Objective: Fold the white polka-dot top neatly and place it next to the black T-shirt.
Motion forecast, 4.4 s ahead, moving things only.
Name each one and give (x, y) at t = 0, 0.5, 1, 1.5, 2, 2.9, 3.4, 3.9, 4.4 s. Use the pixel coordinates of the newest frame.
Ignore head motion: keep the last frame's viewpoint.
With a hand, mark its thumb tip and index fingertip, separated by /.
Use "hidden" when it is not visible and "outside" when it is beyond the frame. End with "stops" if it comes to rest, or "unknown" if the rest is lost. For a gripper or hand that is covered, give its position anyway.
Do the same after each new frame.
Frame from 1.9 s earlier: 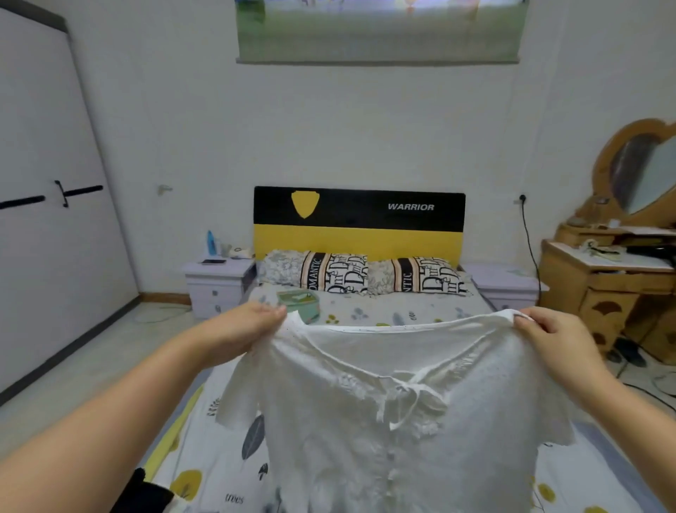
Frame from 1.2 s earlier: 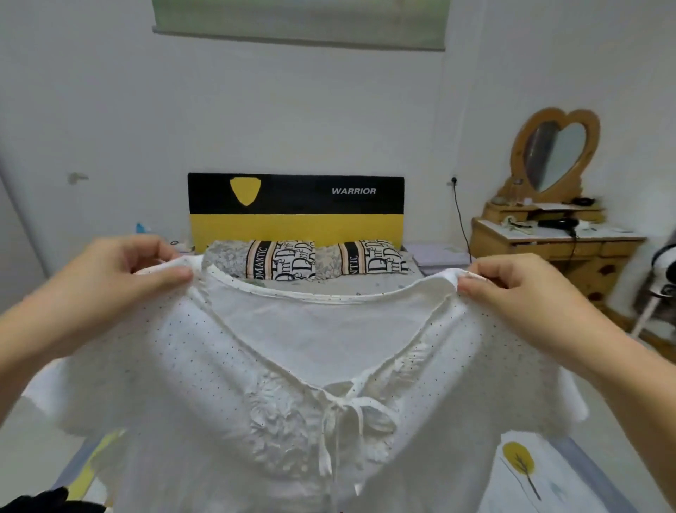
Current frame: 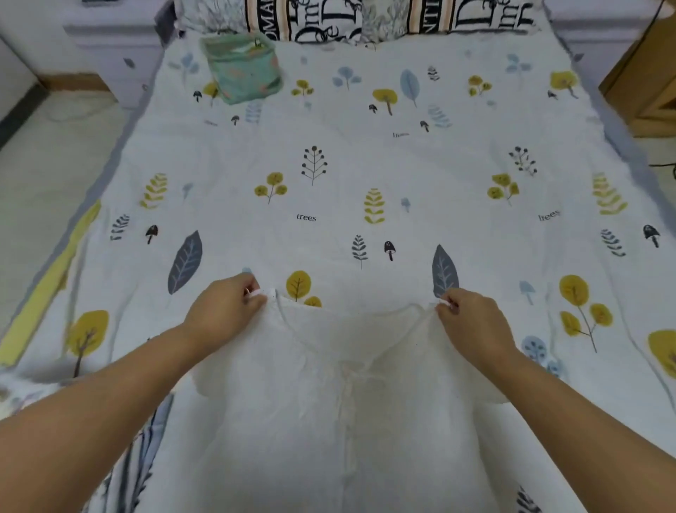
white polka-dot top: (346, 434) (346, 409) (352, 401) (352, 390) (353, 391) (352, 397) (354, 422) (354, 429) (353, 411)
left hand: (262, 290)/(253, 299) (270, 305)/(263, 315) (245, 312)/(233, 315) (283, 295)/(278, 303) (284, 297)/(273, 308) (268, 345)/(259, 320) (240, 455)/(229, 456) (294, 463)/(314, 449) (251, 509)/(323, 486)
right hand: (444, 298)/(444, 313) (424, 308)/(429, 306) (452, 309)/(460, 305) (416, 302)/(415, 295) (410, 303)/(424, 308) (424, 359)/(437, 330) (480, 473)/(482, 483) (423, 483)/(404, 468) outside/(393, 494)

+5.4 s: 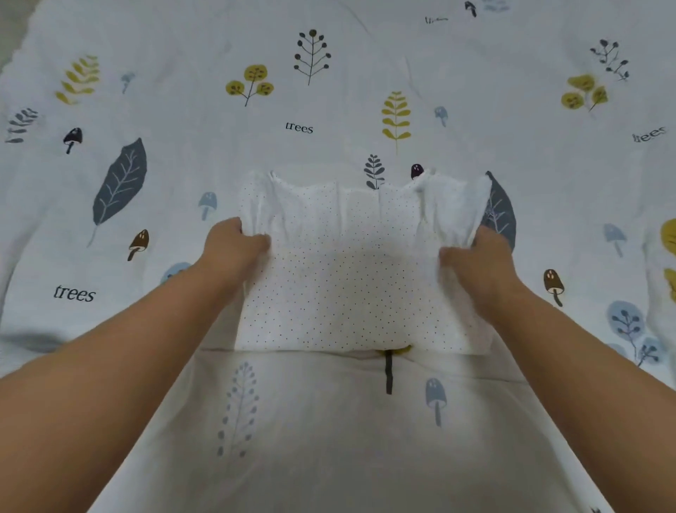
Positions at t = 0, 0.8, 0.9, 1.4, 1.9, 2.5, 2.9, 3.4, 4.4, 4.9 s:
white polka-dot top: (361, 270) (369, 359) (366, 360) (362, 346) (364, 343) (290, 338) (283, 343) (285, 344) hidden hidden
left hand: (265, 234)/(261, 233) (252, 371)/(244, 356) (259, 334)/(243, 336) (272, 299)/(246, 256) (325, 393)/(325, 347) (221, 268)/(255, 279) (267, 296)/(249, 267) (266, 336)/(244, 297) unknown
right hand: (447, 247)/(453, 239) (467, 369)/(482, 354) (471, 332)/(497, 327) (444, 300)/(469, 259) (481, 358)/(500, 339) (270, 368)/(264, 313) (306, 367)/(291, 341) (310, 340)/(329, 315) unknown

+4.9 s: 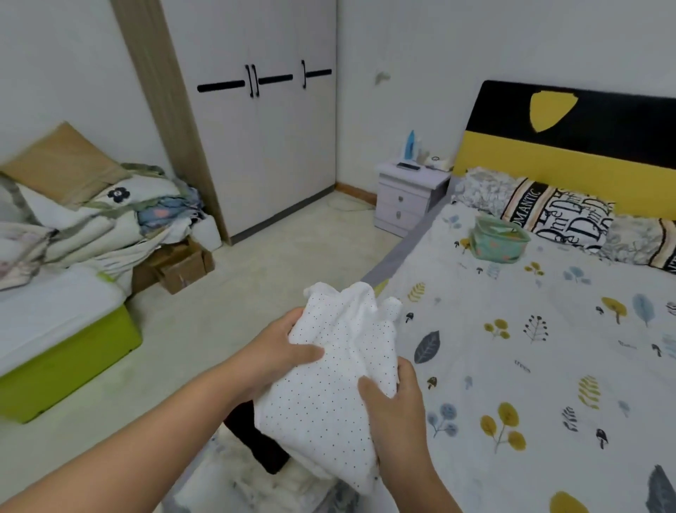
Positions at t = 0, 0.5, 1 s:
white polka-dot top: (333, 381) (282, 375) (296, 377)
left hand: (328, 353)/(330, 316) (272, 363)/(276, 341) (282, 356)/(279, 332)
right hand: (362, 379)/(369, 353) (299, 394)/(318, 374) (319, 398)/(343, 373)

